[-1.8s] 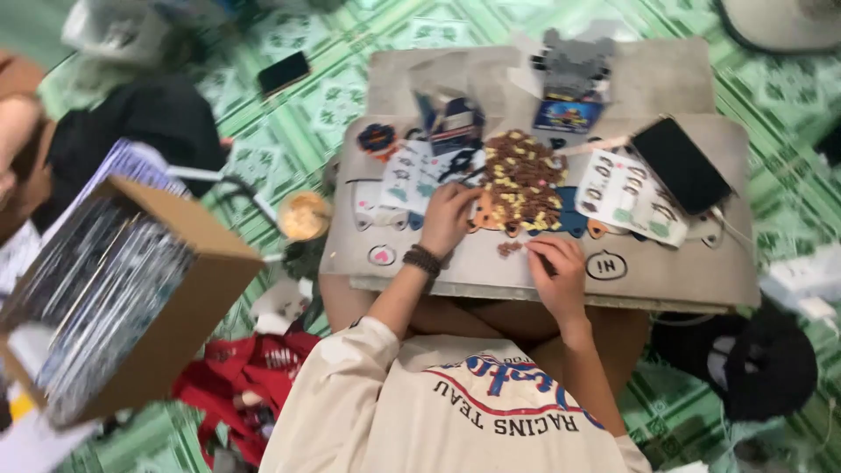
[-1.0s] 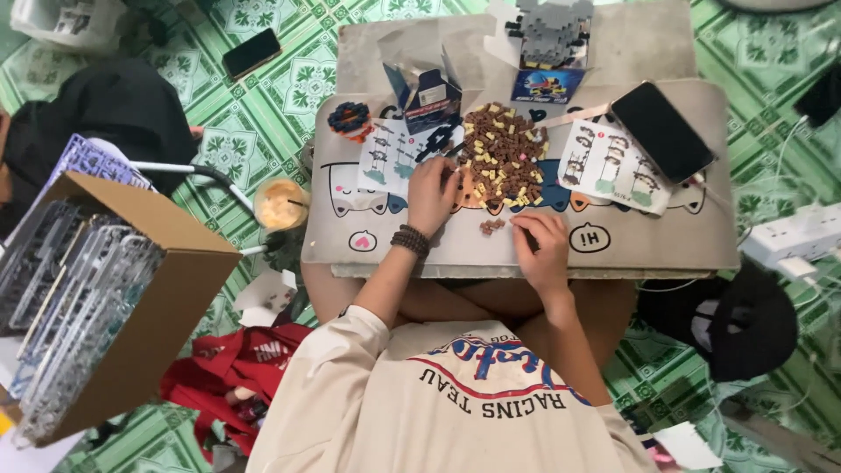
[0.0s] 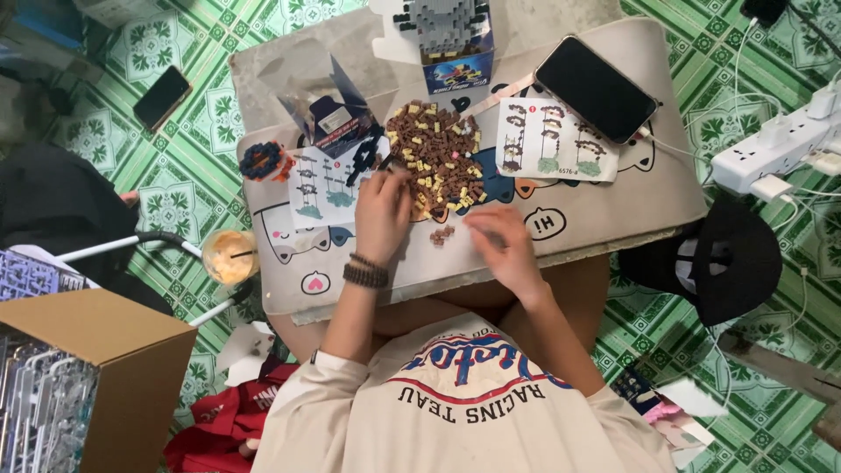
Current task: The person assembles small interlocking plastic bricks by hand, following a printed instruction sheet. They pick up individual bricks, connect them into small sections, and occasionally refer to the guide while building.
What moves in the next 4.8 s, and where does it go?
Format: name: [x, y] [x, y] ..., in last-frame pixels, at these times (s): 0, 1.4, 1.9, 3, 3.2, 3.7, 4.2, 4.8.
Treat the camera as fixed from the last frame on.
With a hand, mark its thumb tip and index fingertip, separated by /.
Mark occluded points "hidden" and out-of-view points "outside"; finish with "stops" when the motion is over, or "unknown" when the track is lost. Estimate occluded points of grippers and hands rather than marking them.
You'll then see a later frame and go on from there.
left hand: [407, 189]/[410, 182] [441, 237]/[443, 223] [440, 239]/[445, 225] [443, 241]/[444, 219] [442, 245]/[444, 225] [453, 241]/[456, 224] [457, 251]/[457, 234] [456, 245]/[452, 228]
right hand: [470, 231]/[464, 223] [501, 148]/[505, 127] [481, 149]/[479, 146] [466, 175]/[464, 165] [471, 187]/[468, 171] [480, 163]/[477, 158] [476, 245]/[475, 238] [470, 237]/[471, 226]

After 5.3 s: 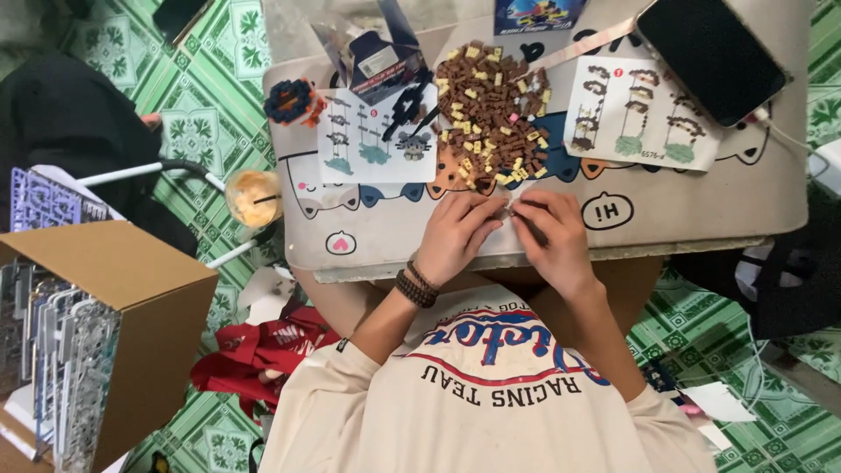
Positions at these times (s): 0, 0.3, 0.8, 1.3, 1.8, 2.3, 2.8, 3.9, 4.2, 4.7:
right hand: [515, 217]/[514, 205] [516, 214]/[517, 203] [516, 212]/[518, 206] [516, 212]/[517, 205] [519, 211]/[517, 204] [520, 211]/[519, 204] [521, 208]/[518, 202] [530, 186]/[527, 171] [529, 153]/[531, 147] [544, 213]/[553, 214]

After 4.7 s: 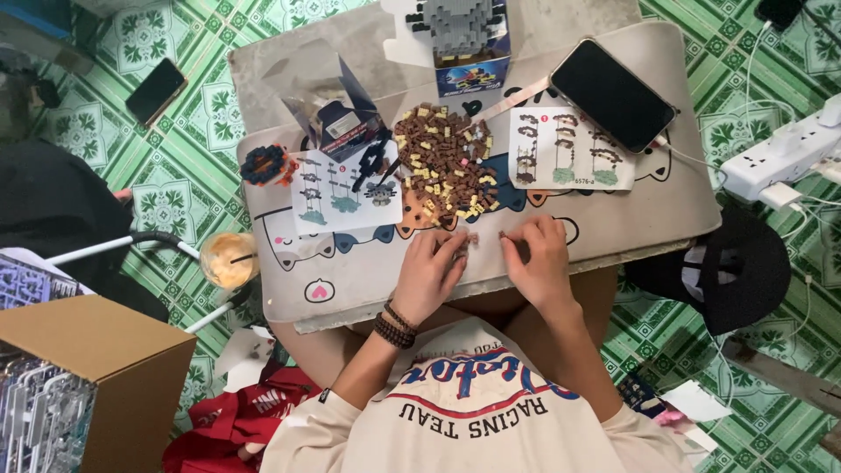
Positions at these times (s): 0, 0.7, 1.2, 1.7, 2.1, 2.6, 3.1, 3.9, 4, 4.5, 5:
tiny brown brick: [502, 235] [497, 232] [484, 235] [481, 232] [482, 236] [481, 236] [481, 241] hidden hidden hidden hidden
right hand: [505, 240]/[512, 240] [498, 239]/[503, 238] [491, 241]/[489, 237] [489, 237]/[484, 233] [486, 238]/[485, 236] stops

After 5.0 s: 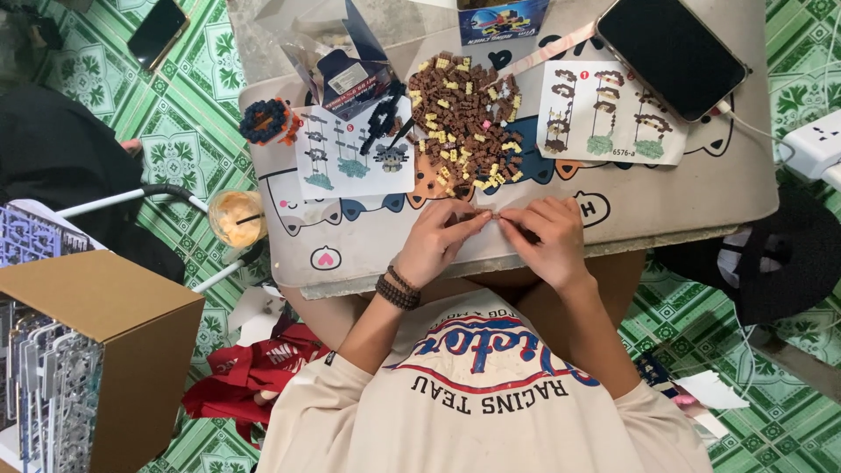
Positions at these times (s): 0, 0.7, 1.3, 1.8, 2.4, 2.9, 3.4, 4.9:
left hand: [478, 224]/[491, 214] [475, 224]/[492, 213] [475, 223]/[493, 212] [485, 238]/[492, 217] [451, 231]/[464, 203] [447, 230]/[458, 204] [450, 231]/[460, 205] [467, 226]/[469, 199]
right hand: [502, 218]/[502, 217] [501, 216]/[503, 217] [502, 216]/[502, 216] [502, 216]/[501, 214] [517, 231]/[528, 211] [481, 251]/[499, 216] [473, 247]/[489, 224] [543, 142]/[551, 106]

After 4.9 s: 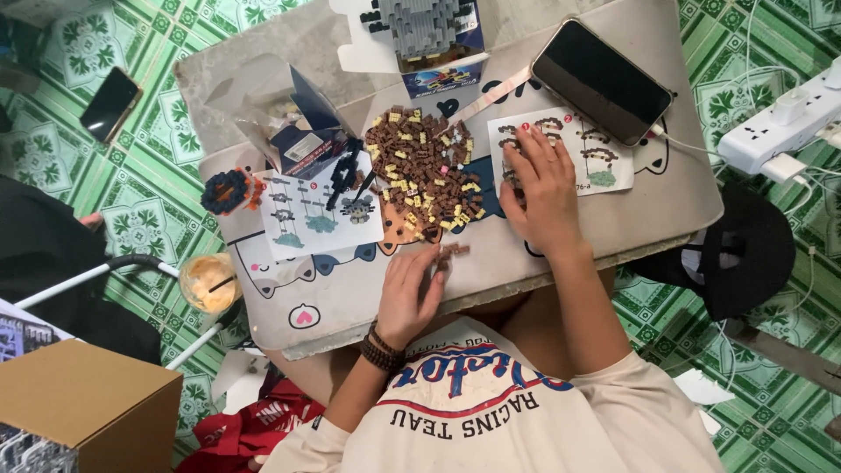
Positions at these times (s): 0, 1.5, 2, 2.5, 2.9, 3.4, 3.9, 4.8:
small brown brick assembly: [449, 254] [454, 243] [452, 247] [450, 258] [450, 258] [450, 258] [451, 256] [438, 316]
left hand: [442, 272]/[439, 246] [435, 257]/[442, 237] [435, 259]/[438, 240] [425, 267]/[435, 246] [412, 266]/[423, 246] [417, 264]/[426, 245] [437, 265]/[438, 245] [412, 305]/[443, 290]
right hand: [502, 183]/[504, 149] [503, 182]/[505, 148] [503, 189]/[502, 175] [480, 218]/[477, 207] [474, 223]/[465, 211] [482, 228]/[481, 226] [480, 252]/[478, 245] [466, 306]/[458, 305]

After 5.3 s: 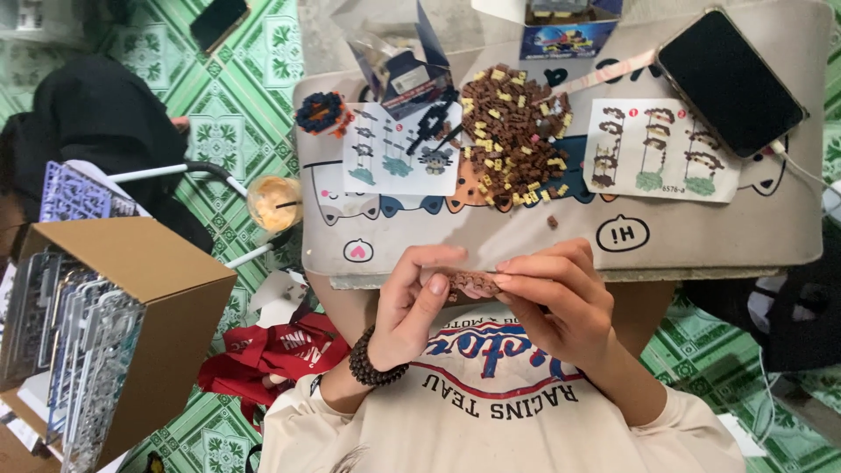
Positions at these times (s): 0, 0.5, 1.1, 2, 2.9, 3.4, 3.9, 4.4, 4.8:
small brown brick assembly: [473, 282] [491, 289] [497, 287] [496, 242] [514, 226] [516, 224] [497, 234] [497, 222] [498, 214]
tiny brown brick: [552, 222] [552, 222] [552, 222] [552, 220] [549, 210] [546, 213] [519, 234] hidden hidden
left hand: [444, 279]/[465, 252] [453, 282]/[483, 274] [450, 282]/[495, 265] [498, 255]/[493, 224] [501, 237]/[503, 221] [504, 237]/[507, 221] [489, 254]/[494, 221] [490, 246]/[493, 221] [488, 242]/[490, 218]
right hand: [499, 285]/[496, 283] [520, 288]/[514, 288] [525, 283]/[520, 282] [550, 239]/[558, 226] [547, 219]/[550, 211] [543, 221]/[547, 221] [518, 245]/[520, 234] [510, 237]/[507, 221] [511, 228]/[511, 220]

